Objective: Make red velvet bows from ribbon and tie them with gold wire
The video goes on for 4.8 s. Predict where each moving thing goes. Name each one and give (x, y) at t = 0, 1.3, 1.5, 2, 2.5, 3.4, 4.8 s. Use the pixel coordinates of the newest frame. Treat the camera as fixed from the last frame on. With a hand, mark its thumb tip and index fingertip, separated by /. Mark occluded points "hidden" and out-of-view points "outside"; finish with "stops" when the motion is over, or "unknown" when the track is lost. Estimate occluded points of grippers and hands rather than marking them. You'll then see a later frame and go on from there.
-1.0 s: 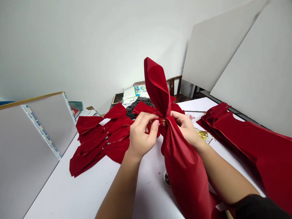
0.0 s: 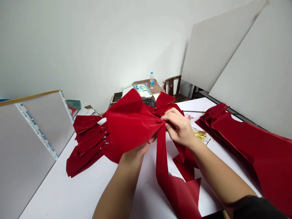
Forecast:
right hand: (164, 123)/(160, 123) (164, 122)/(160, 122) (163, 119)/(161, 120) (158, 123)/(160, 125) (163, 122)/(159, 123) (158, 123)/(158, 124) (157, 125)/(156, 125)

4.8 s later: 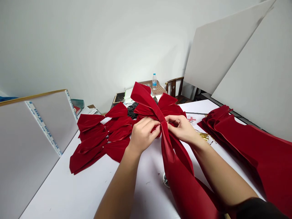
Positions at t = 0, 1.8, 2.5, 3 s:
red velvet bow tied with gold wire: (165, 127) (166, 140) (171, 124) (171, 129)
left hand: (159, 125)/(160, 126) (161, 125)/(157, 125) (172, 123)/(172, 121) (168, 125)/(167, 120)
right hand: (160, 125)/(159, 125) (161, 141)/(161, 135) (174, 120)/(173, 118) (174, 130)/(171, 124)

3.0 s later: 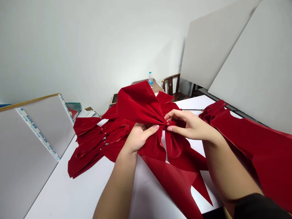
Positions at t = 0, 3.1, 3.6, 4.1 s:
left hand: (161, 124)/(160, 119) (138, 121)/(145, 124) (141, 118)/(146, 121) (141, 117)/(146, 120)

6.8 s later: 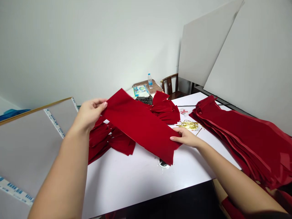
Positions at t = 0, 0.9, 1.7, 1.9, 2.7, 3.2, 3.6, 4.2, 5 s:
red velvet ribbon strip with notched ends: (141, 125) (147, 133) (145, 137) (146, 137) (145, 137) (145, 137) (139, 134) (154, 136) (161, 133)
left hand: (108, 103)/(109, 101) (116, 134)/(113, 133) (110, 136)/(107, 136) (110, 136)/(105, 138) (106, 136)/(104, 140) (106, 137)/(104, 139) (109, 119)/(110, 121) (153, 112)/(152, 116) (146, 125)/(141, 127)
right hand: (170, 139)/(166, 137) (178, 123)/(179, 119) (180, 123)/(180, 122) (180, 123)/(181, 122) (180, 124)/(180, 122) (180, 123)/(181, 122) (180, 122)/(182, 118) (156, 113)/(157, 115) (173, 104)/(175, 107)

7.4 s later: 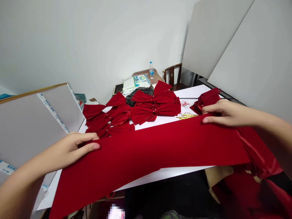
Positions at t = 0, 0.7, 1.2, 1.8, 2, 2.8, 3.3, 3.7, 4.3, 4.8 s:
red velvet ribbon strip with notched ends: (157, 147) (154, 139) (157, 135) (157, 135) (157, 135) (157, 133) (156, 133) stops
left hand: (102, 139)/(97, 140) (143, 150)/(145, 149) (147, 148)/(145, 145) (147, 147)/(146, 145) (146, 146)/(145, 146) (145, 143)/(145, 146) stops
right hand: (193, 123)/(199, 121) (168, 141)/(169, 140) (170, 142)/(169, 137) (170, 140)/(169, 139) (170, 139)/(170, 139) (170, 137)/(172, 139) (171, 138)/(172, 140) (172, 137)/(173, 140) (170, 136)/(170, 138) (170, 137)/(170, 139)

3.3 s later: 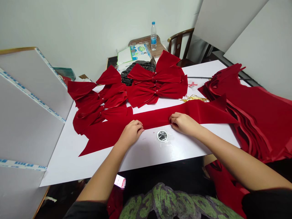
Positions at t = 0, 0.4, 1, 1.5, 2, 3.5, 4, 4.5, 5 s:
red velvet ribbon strip with notched ends: (156, 118) (157, 119) (157, 119) (157, 120) (157, 122) (157, 123) stops

